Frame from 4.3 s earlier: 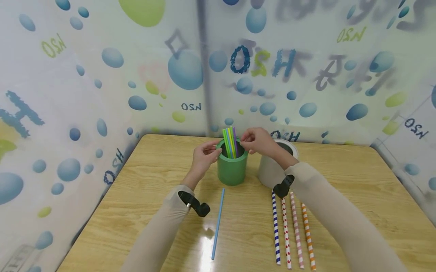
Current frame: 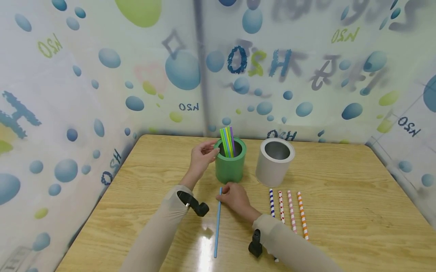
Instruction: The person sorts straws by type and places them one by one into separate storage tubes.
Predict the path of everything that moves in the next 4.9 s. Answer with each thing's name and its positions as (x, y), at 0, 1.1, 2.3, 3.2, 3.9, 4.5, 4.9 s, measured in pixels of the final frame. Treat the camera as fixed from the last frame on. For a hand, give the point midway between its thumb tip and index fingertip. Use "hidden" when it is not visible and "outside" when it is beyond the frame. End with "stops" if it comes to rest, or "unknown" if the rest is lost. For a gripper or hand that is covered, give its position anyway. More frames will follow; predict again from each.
light blue plastic straw: (218, 223) (231, 220) (232, 211) (236, 182) (236, 145) (237, 125) (236, 122)
right hand: (216, 196) (219, 198) (221, 185) (229, 157) (232, 123) (233, 102) (233, 100)

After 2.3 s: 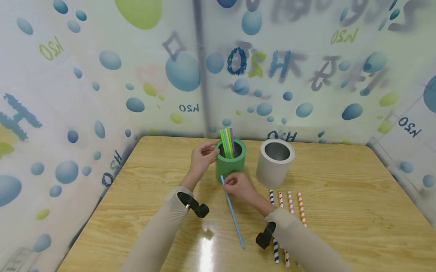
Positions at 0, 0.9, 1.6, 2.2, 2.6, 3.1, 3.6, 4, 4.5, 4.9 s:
light blue plastic straw: (232, 212) (236, 183) (236, 146) (236, 126) (236, 123) (236, 134) (236, 140) (235, 142) stops
right hand: (221, 186) (229, 158) (232, 124) (233, 103) (233, 101) (233, 118) (233, 131) (231, 134) stops

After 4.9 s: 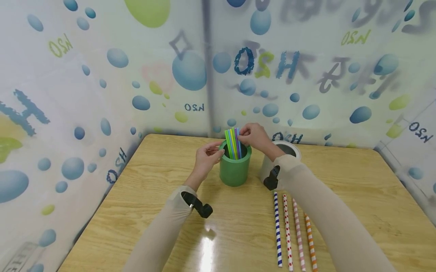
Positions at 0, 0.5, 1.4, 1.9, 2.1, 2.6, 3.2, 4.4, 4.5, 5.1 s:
orange and white striped straw: (311, 241) (311, 241) (311, 241) (311, 241) (311, 241) (311, 241) (311, 241) (313, 232) (313, 232) (317, 232)
left hand: (219, 146) (219, 145) (261, 142) (273, 147) (273, 147) (271, 150) stops
right hand: (235, 136) (242, 134) (287, 133) (305, 147) (308, 157) (309, 182) (309, 195) (302, 203) stops

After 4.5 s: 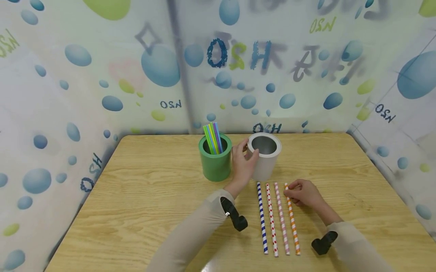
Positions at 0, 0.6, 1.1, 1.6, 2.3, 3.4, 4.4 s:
orange and white striped straw: (292, 218) (295, 218) (294, 211) (294, 195) (289, 159) (271, 115) (258, 136)
right hand: (283, 191) (284, 192) (284, 183) (289, 166) (285, 133) (268, 87) (254, 124)

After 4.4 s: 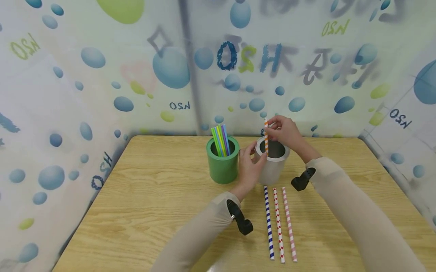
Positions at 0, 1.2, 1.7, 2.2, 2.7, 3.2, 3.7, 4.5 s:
right hand: (263, 127) (262, 135) (269, 134) (279, 139) (291, 152) (290, 172) (286, 188) (282, 194)

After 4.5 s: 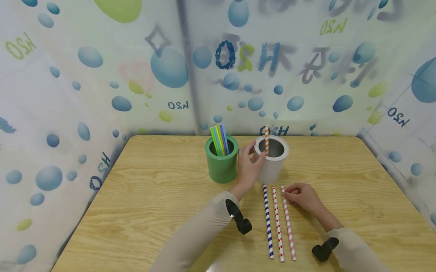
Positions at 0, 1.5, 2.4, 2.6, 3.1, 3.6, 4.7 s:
pink and white striped straw: (288, 223) (296, 223) (299, 199) (299, 192) (294, 169) (291, 142) (279, 125)
right hand: (280, 193) (283, 194) (292, 169) (292, 164) (290, 143) (289, 116) (278, 101)

